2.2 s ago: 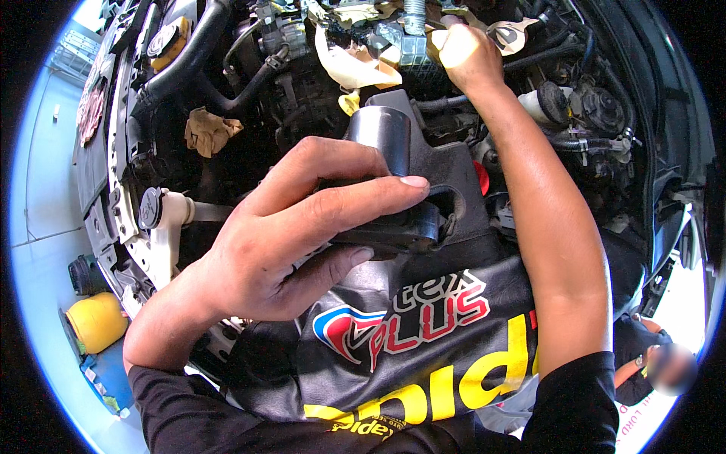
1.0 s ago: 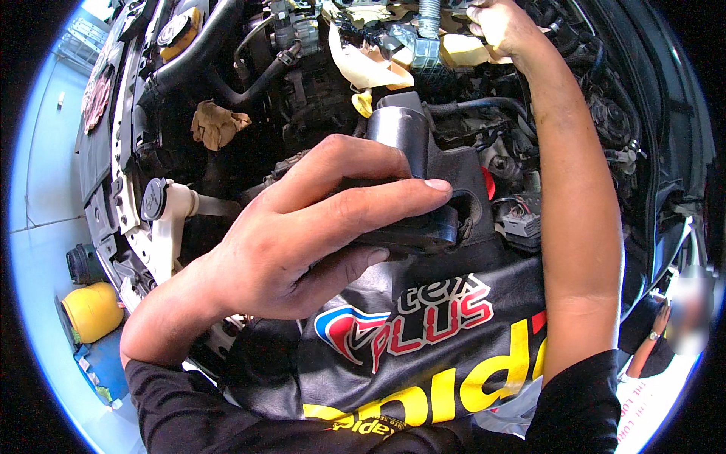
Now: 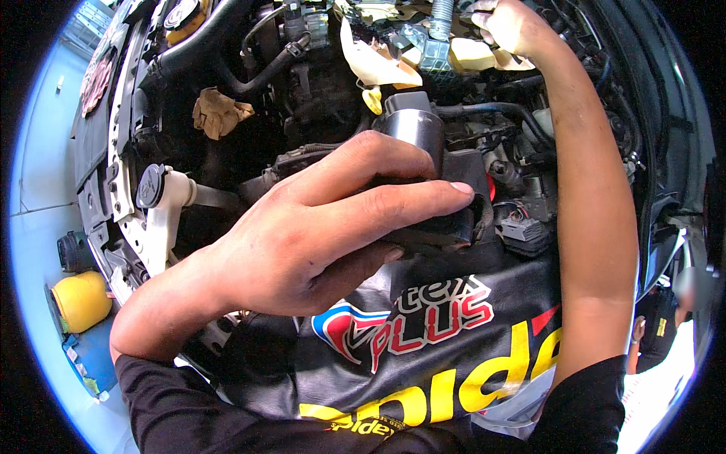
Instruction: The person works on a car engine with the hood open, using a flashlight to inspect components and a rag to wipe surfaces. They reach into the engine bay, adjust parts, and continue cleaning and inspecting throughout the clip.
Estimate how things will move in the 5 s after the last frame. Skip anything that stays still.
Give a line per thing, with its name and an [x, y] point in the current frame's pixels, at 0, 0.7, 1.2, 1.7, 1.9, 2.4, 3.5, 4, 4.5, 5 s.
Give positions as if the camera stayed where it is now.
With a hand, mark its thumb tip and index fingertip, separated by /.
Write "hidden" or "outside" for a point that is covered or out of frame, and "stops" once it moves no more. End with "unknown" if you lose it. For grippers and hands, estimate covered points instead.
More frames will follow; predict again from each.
black handheld flashlight: [417, 170] [415, 173] [415, 175] [405, 179] [386, 181] [362, 231] outside outside outside outside
left hand: [389, 257]/[451, 194] [389, 254]/[455, 196] [389, 255]/[454, 193] [365, 232]/[417, 167] [352, 224]/[397, 149] [371, 272]/[405, 123] unknown
right hand: [471, 37]/[478, 29] [470, 59]/[469, 49] [474, 46]/[476, 47] [501, 65]/[503, 71] [508, 74]/[500, 75] [481, 48]/[482, 45] outside [556, 26]/outside [554, 37]/[537, 15] [545, 36]/[532, 22]

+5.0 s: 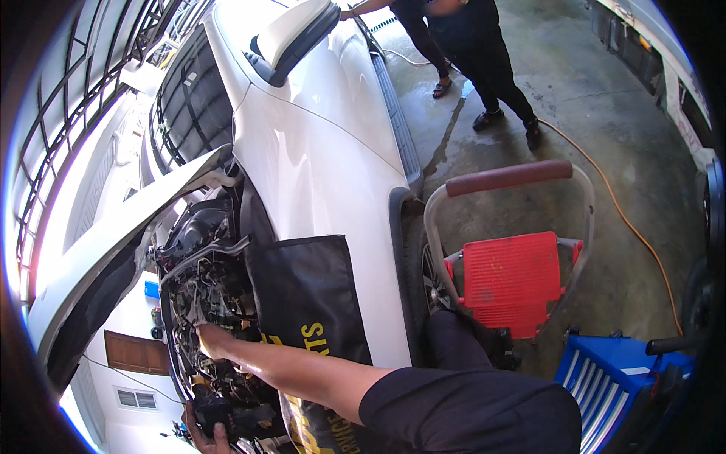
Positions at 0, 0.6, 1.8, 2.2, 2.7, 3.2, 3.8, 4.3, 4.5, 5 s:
black handheld flashlight: [216, 413] [222, 434] [233, 422] [235, 420] [239, 401] [249, 359] [261, 357] stops
long thin metal pry bar: hidden hidden [242, 341] [244, 342] [231, 339] [220, 330] [223, 332] [226, 332] [219, 336] [220, 349]
left hand: [219, 423]/[191, 403] [226, 444]/[201, 429] [251, 435]/[224, 422] [255, 433]/[229, 422] [256, 415]/[232, 399] [260, 366]/[241, 352] [275, 367]/[254, 349] [230, 371]/[228, 366] [257, 363]/[259, 359] [256, 357]/[259, 349]
right hand: [203, 344]/[203, 340] [217, 340]/[219, 332] [237, 346]/[242, 341] [239, 344]/[245, 340] [223, 345]/[228, 337] [211, 335]/[214, 325] [215, 335]/[218, 326] [218, 334]/[222, 325] [215, 338]/[218, 331] [217, 354]/[220, 346]

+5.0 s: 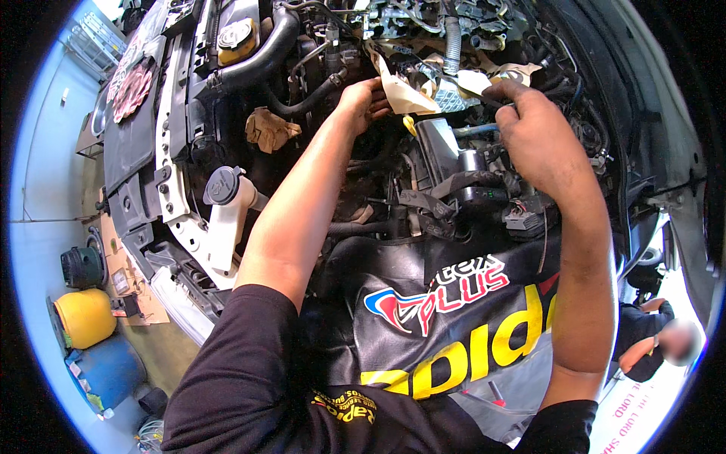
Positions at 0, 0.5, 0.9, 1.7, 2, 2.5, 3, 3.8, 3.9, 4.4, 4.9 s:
black handheld flashlight: [478, 182] [478, 182] [478, 182] [478, 182] [478, 182] [478, 182] [478, 182] [478, 182] [478, 182] [481, 177] [508, 128]
long thin metal pry bar: [508, 109] [493, 114] [474, 123] [473, 142] [510, 164] [554, 186] [525, 156] [588, 177] [607, 183] [595, 155] [598, 146]
large beige paper rag: [404, 93] [417, 80] [409, 76] [404, 65] [405, 66] [397, 82] [394, 94] [404, 92] [403, 99] stops
left hand: [378, 80]/[391, 82] [392, 65]/[400, 71] [399, 63]/[411, 65] [394, 63]/[397, 63] [393, 61]/[387, 62] [396, 61]/[386, 75] [376, 97]/[376, 101] [394, 91]/[365, 95] [408, 117]/[385, 90] [468, 226]/[490, 177] [498, 136]/[502, 106]
right hand: [507, 108]/[497, 92] [499, 115]/[493, 101] [478, 125]/[477, 117] [473, 141]/[463, 129] [517, 164]/[499, 144] [563, 189]/[545, 161] [523, 156]/[509, 139] [599, 182]/[578, 155] [621, 194]/[605, 169] [603, 168]/[600, 148] [601, 153]/[594, 136]

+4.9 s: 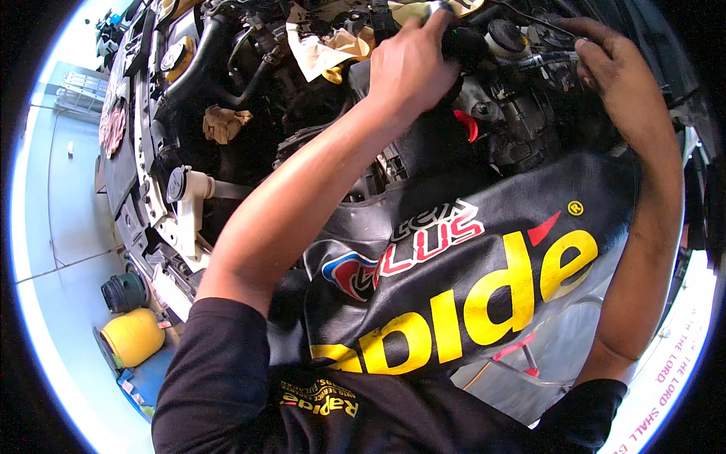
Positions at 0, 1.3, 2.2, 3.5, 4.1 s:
black handheld flashlight: [456, 45] [446, 29] stops
left hand: [445, 58]/[437, 22] [442, 33]/[418, 2] [436, 14]/outside [440, 33]/[420, 3] [441, 29]/[427, 4]
right hand: [581, 42]/[569, 27] outside outside outside outside

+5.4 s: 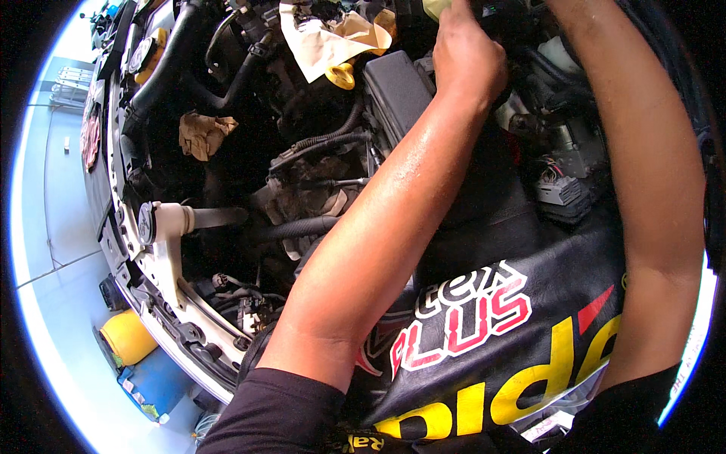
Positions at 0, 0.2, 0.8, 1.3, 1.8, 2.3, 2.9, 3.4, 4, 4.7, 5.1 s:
black handheld flashlight: [499, 20] [499, 24] [486, 22] [480, 27] [477, 28] [486, 25] [479, 28] [488, 29] [493, 25] [488, 27] [496, 27]
long thin metal pry bar: hidden hidden hidden hidden [453, 18] hidden hidden hidden hidden [493, 7] [526, 16]
left hand: [487, 33]/outside [489, 31]/outside [495, 36]/outside [511, 19]/outside [515, 24]/outside [488, 33]/outside [493, 40]/[440, 12] [487, 41]/outside [479, 27]/outside [482, 43]/[453, 0] [481, 45]/[465, 19]
right hand: outside outside/[474, 2] outside outside outside outside outside outside outside outside [486, 4]/[485, 5]

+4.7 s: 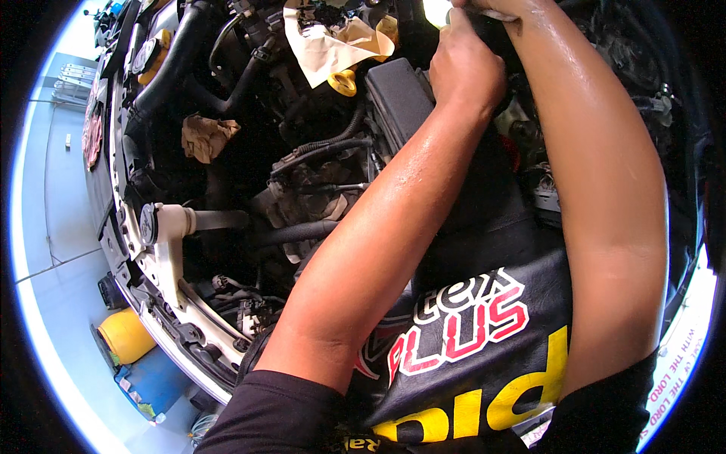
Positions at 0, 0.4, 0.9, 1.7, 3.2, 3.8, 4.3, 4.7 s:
long thin metal pry bar: [495, 15] [527, 23] hidden hidden hidden hidden hidden hidden
left hand: [483, 50]/[455, 7] [482, 52]/[467, 26] stops
right hand: outside [488, 10]/[486, 12] outside outside outside outside outside outside

